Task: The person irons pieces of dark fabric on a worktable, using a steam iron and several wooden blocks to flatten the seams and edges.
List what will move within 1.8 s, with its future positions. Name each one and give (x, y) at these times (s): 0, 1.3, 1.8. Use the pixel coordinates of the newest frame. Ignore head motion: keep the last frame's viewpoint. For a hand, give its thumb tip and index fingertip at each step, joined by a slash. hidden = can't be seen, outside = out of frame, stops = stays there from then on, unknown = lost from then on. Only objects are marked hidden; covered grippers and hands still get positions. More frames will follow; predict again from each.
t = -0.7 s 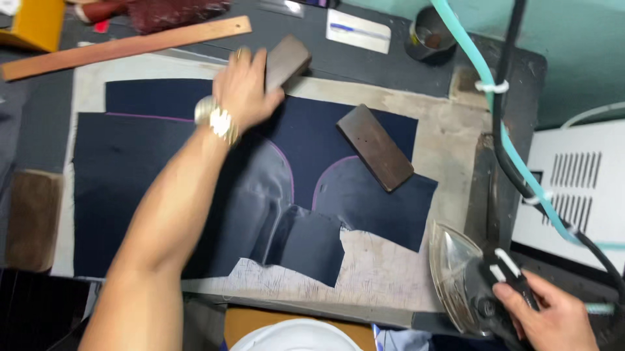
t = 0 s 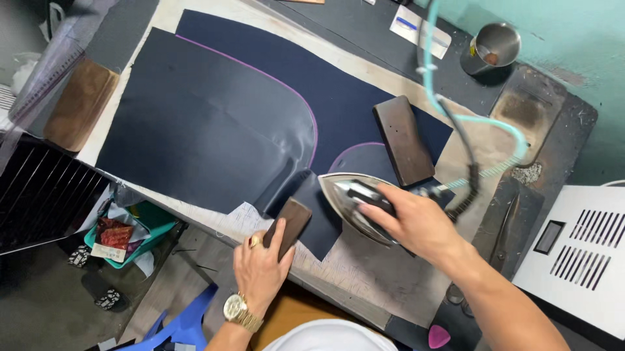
small wooden block: (288, 225) (304, 216) (297, 191)
steam iron: (367, 208) (401, 241) (409, 235)
left hand: (293, 246)/(282, 219) (311, 234)/(301, 213) (307, 207)/(291, 186)
right hand: (365, 209)/(371, 196) (403, 258)/(410, 237) (409, 249)/(414, 229)

